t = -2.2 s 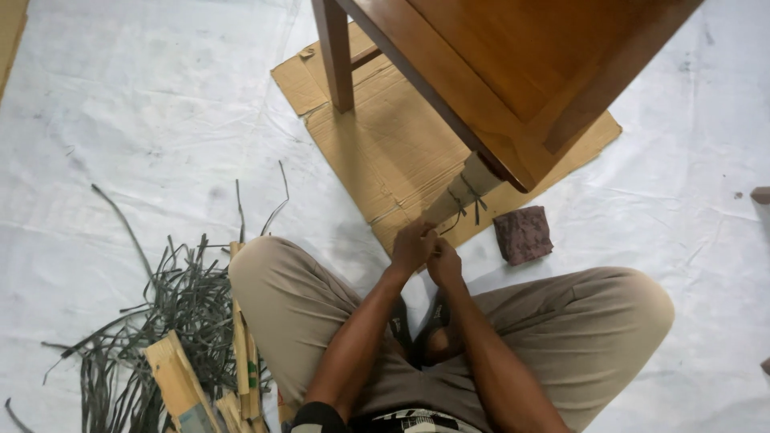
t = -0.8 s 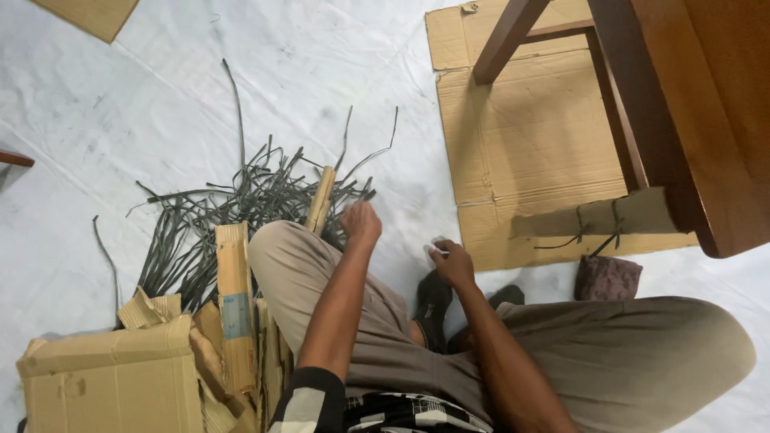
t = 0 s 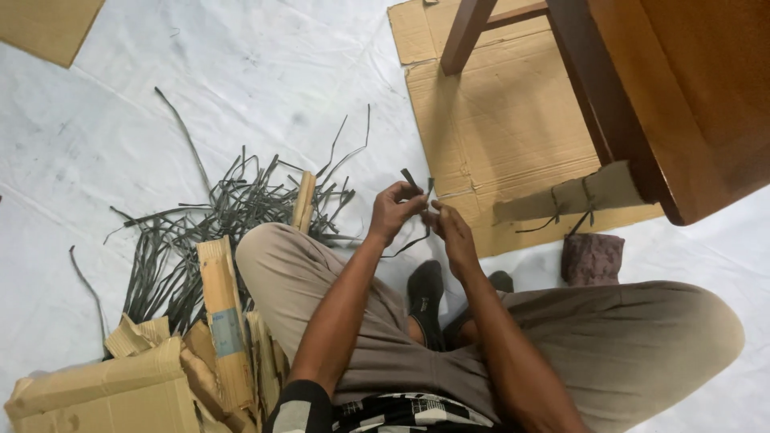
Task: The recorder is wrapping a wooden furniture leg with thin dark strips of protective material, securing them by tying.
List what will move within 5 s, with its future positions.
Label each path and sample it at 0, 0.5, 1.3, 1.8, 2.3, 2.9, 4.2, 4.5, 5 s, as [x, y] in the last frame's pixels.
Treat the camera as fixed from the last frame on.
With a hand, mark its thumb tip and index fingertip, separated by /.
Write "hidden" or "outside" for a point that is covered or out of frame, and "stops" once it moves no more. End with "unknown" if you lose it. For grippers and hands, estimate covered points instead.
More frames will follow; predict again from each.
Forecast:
thin dark tying strip: [427, 221] [461, 208] [554, 216] [520, 189] [520, 215] stops
thin dark strip with a wide end: [391, 220] [382, 232] [410, 210] stops
left hand: [428, 199]/[420, 190] [450, 182]/[444, 178] [528, 177]/[543, 179] [510, 189]/[513, 182] [506, 209]/[500, 205] [510, 221]/[507, 220] [512, 228]/[509, 228] [515, 234]/[510, 234] [508, 237]/[504, 236]
right hand: [445, 208]/[433, 200] [474, 229]/[477, 237] [565, 197]/[564, 201] [558, 215]/[553, 228] [528, 228]/[525, 227] [516, 235]/[512, 232] [512, 239]/[510, 239] [512, 246]/[506, 246] [518, 225]/[523, 231]

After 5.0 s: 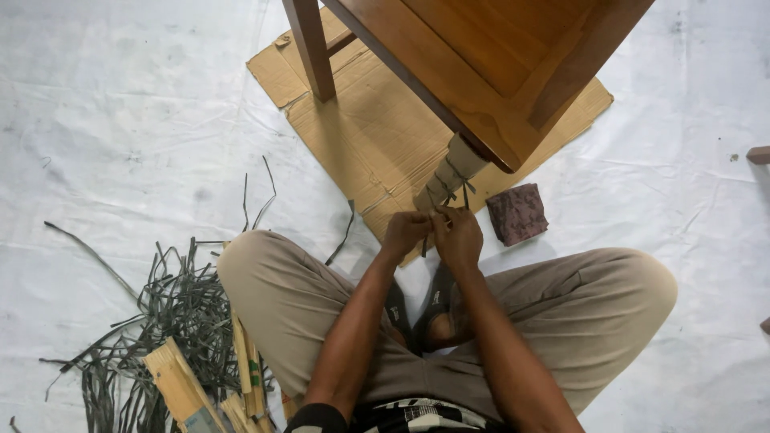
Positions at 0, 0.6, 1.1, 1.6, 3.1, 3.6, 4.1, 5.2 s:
left hand: [435, 225]/[432, 224] [424, 221]/[419, 226] [427, 207]/[430, 216] [426, 215]/[426, 215] [408, 211]/[408, 212] [428, 232]/[427, 232] [435, 230]/[433, 227] [420, 199]/[422, 203]
right hand: [431, 212]/[438, 215] [437, 223]/[433, 217] [437, 218]/[437, 218] [438, 219]/[435, 217] [462, 208]/[462, 212] [444, 233]/[444, 237] [444, 221]/[444, 219] [437, 212]/[434, 210]

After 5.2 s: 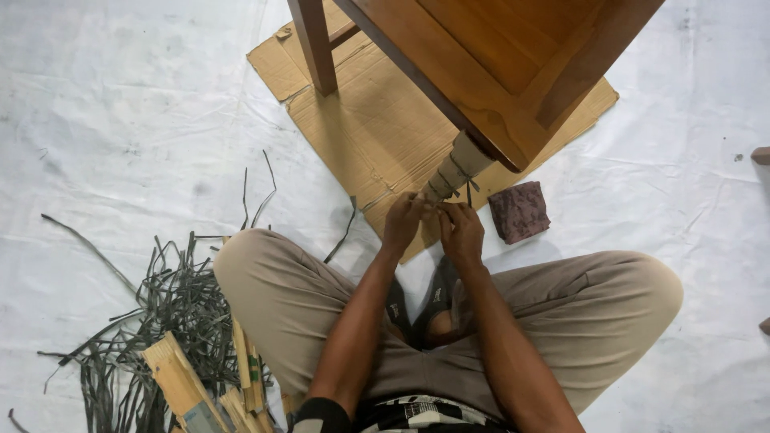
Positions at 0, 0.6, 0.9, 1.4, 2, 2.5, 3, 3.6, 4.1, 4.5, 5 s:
small silver blade: hidden hidden hidden hidden hidden hidden hidden hidden [454, 234] [446, 241] [412, 247]
left hand: [424, 197]/[425, 202] [436, 199]/[434, 203] [436, 203]/[436, 204] [432, 204]/[429, 207] [431, 210]/[432, 206] [428, 200]/[427, 197] [432, 200]/[433, 196] [436, 206]/[436, 192] [441, 214]/[433, 209] [407, 223]/[404, 216] [378, 236]/[374, 232]
right hand: [441, 211]/[439, 209] [440, 210]/[440, 211] [443, 207]/[442, 207] [440, 214]/[440, 209] [442, 213]/[441, 207] [453, 216]/[454, 214] [449, 220]/[451, 221] [444, 223]/[445, 220] [440, 225]/[455, 215] [431, 241]/[442, 234] [406, 247]/[412, 241]

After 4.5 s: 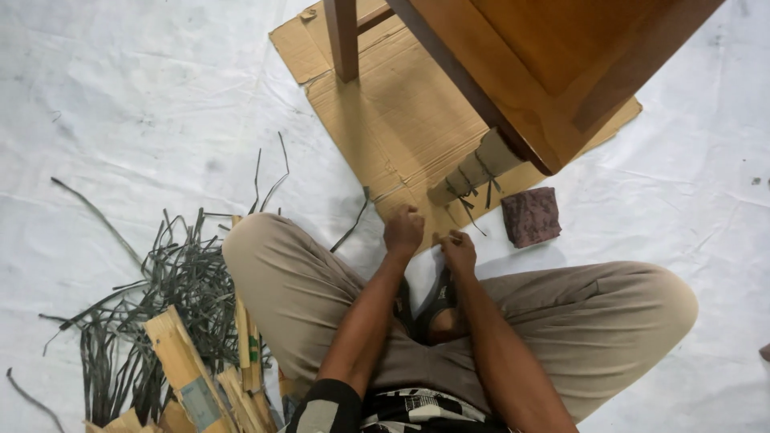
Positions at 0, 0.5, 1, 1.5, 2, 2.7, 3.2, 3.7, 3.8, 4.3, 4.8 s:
thin dark tying strip: hidden hidden hidden [271, 239] [360, 225] [451, 219] [492, 232] [464, 228] [461, 226] [466, 233] [459, 218]
small silver blade: [454, 239] [420, 242] [387, 251] [379, 254] hidden hidden hidden hidden hidden hidden hidden
left hand: [417, 218]/[415, 211] [387, 229]/[383, 224] [333, 226]/[324, 220] [286, 249]/[281, 248] [360, 212]/[355, 201] [461, 217]/[434, 173] [456, 209]/[443, 181] [471, 215]/[447, 184] [464, 210]/[442, 169] [453, 210]/[441, 170] [441, 218]/[442, 166]
right hand: [439, 238]/[450, 232] [414, 242]/[420, 236] [381, 251]/[385, 244] [375, 254]/[379, 247] [377, 218]/[369, 213] [460, 248]/[463, 241] [501, 218]/[498, 223] [478, 197]/[475, 194] [469, 199]/[468, 196] [464, 190]/[463, 196] [459, 195]/[449, 210]

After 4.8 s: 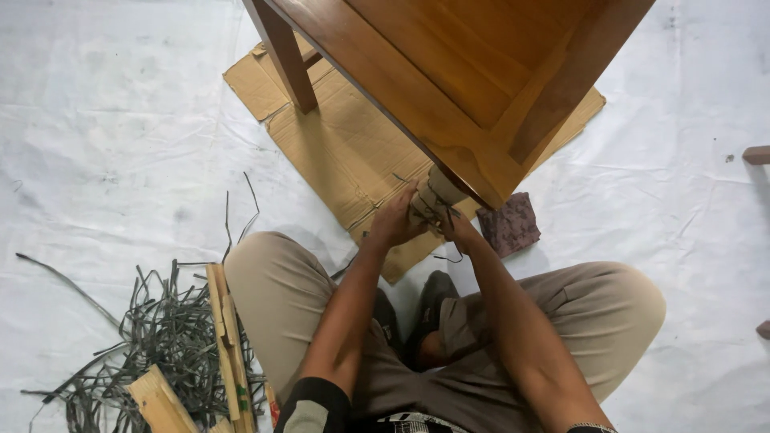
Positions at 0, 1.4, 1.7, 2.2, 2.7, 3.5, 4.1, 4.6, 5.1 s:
thin dark tying strip: [440, 229] [420, 220] [415, 222] stops
left hand: [422, 230]/[416, 179] [427, 223]/[403, 205] [415, 222]/[406, 214] [406, 224]/[405, 226] [409, 231]/[410, 229] [412, 235]/[412, 233] [405, 236]/[410, 229] [411, 225]/[410, 219] [407, 219]/[415, 222]
right hand: [437, 205]/[430, 220] [438, 227]/[436, 228] [419, 230]/[419, 226] [414, 229]/[416, 229] [413, 240]/[409, 238] [412, 226]/[417, 222] stops

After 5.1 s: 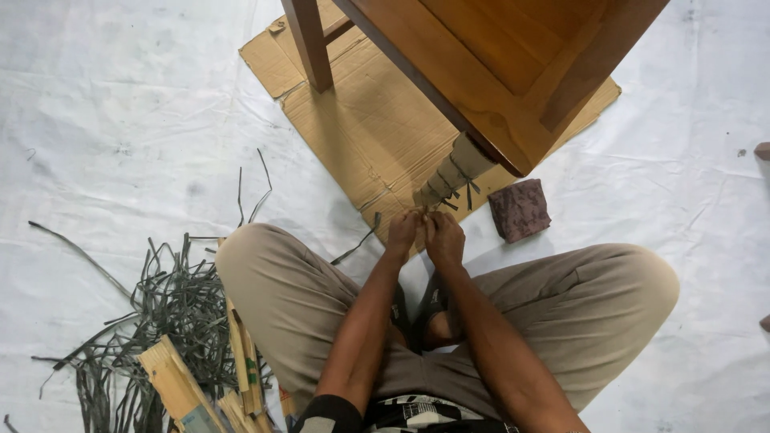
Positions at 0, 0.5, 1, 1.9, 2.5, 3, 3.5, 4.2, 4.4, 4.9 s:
left hand: [419, 210]/[426, 213] [423, 215]/[424, 214] [422, 216]/[422, 208] [416, 221]/[414, 219] [407, 211]/[406, 208] [404, 208]/[404, 206] [421, 214]/[420, 206] [422, 216]/[420, 214] [419, 213]/[417, 212] [418, 208]/[418, 206]
right hand: [426, 218]/[428, 219] [426, 220]/[433, 219] [427, 222]/[426, 218] [425, 224]/[432, 219] [446, 216]/[450, 211] [448, 213]/[448, 209] [437, 213]/[440, 208] [440, 220]/[442, 220] [440, 215]/[445, 214] [444, 211]/[450, 212]

